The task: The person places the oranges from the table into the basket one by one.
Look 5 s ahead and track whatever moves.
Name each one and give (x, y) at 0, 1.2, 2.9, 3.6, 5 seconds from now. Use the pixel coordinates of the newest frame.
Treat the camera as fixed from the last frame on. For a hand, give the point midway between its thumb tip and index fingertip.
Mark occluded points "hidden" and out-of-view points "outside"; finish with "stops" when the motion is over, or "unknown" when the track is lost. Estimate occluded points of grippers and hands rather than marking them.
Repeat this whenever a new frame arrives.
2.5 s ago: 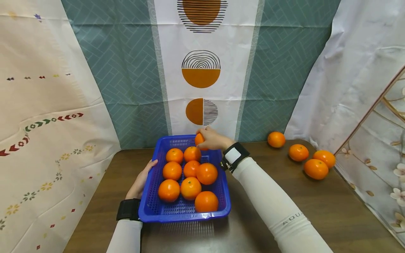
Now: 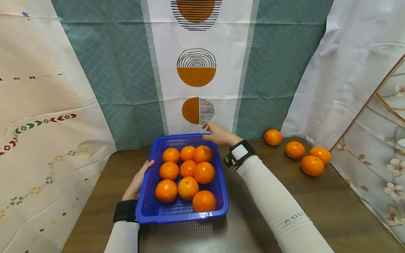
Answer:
orange: (273, 137) (273, 137) (273, 137) (270, 136) (263, 129)
right hand: (200, 133) (244, 122) (270, 128) (265, 134) (258, 128)

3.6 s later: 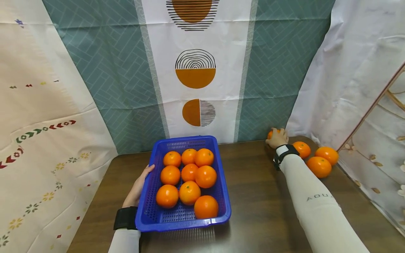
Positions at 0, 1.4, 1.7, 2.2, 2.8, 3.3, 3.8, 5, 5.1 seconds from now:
orange: (273, 137) (266, 131) (262, 130) (256, 129) (240, 128) (227, 128) (207, 129) (177, 155) (177, 156)
right hand: (268, 135) (261, 129) (257, 127) (252, 127) (235, 124) (220, 125) (200, 127) (168, 156) (168, 157)

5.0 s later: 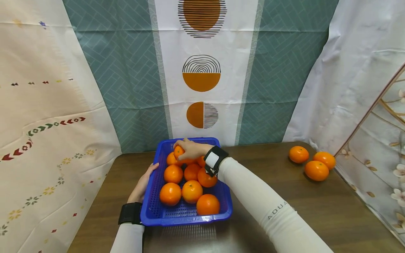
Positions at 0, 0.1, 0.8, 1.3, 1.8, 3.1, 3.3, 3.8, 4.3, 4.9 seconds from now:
right hand: (173, 154) (173, 155) (173, 159) (173, 157) (172, 149) (214, 117) (222, 116) (249, 114) (276, 120) (292, 134)

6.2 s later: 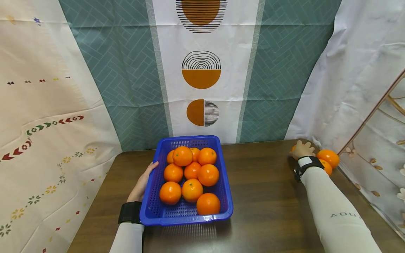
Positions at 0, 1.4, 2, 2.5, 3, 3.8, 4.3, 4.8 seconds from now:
orange: (297, 150) (281, 141) (273, 137) (261, 133) (248, 133) (218, 136) (202, 146) (185, 163)
right hand: (294, 149) (274, 137) (266, 131) (254, 128) (241, 128) (210, 134) (193, 146) (177, 166)

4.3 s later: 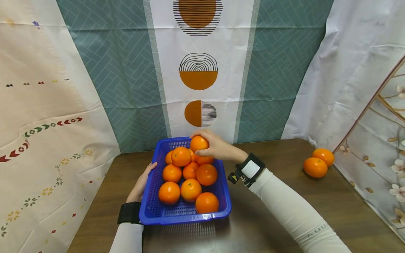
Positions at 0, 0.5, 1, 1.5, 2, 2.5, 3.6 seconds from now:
orange: (200, 145) (183, 162) (179, 174) (177, 176) (176, 176) stops
right hand: (191, 146) (176, 165) (171, 179) (169, 184) (168, 181) (167, 180) (183, 145)

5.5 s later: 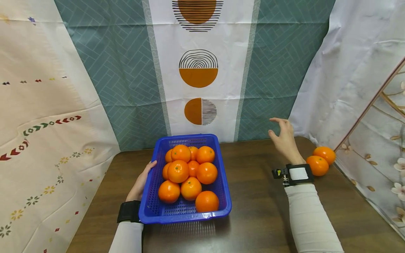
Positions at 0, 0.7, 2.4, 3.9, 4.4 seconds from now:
orange: (317, 166) (317, 166) (315, 163) (304, 153) (294, 148)
right hand: (270, 125) (299, 136) (310, 159) (300, 146) (290, 141)

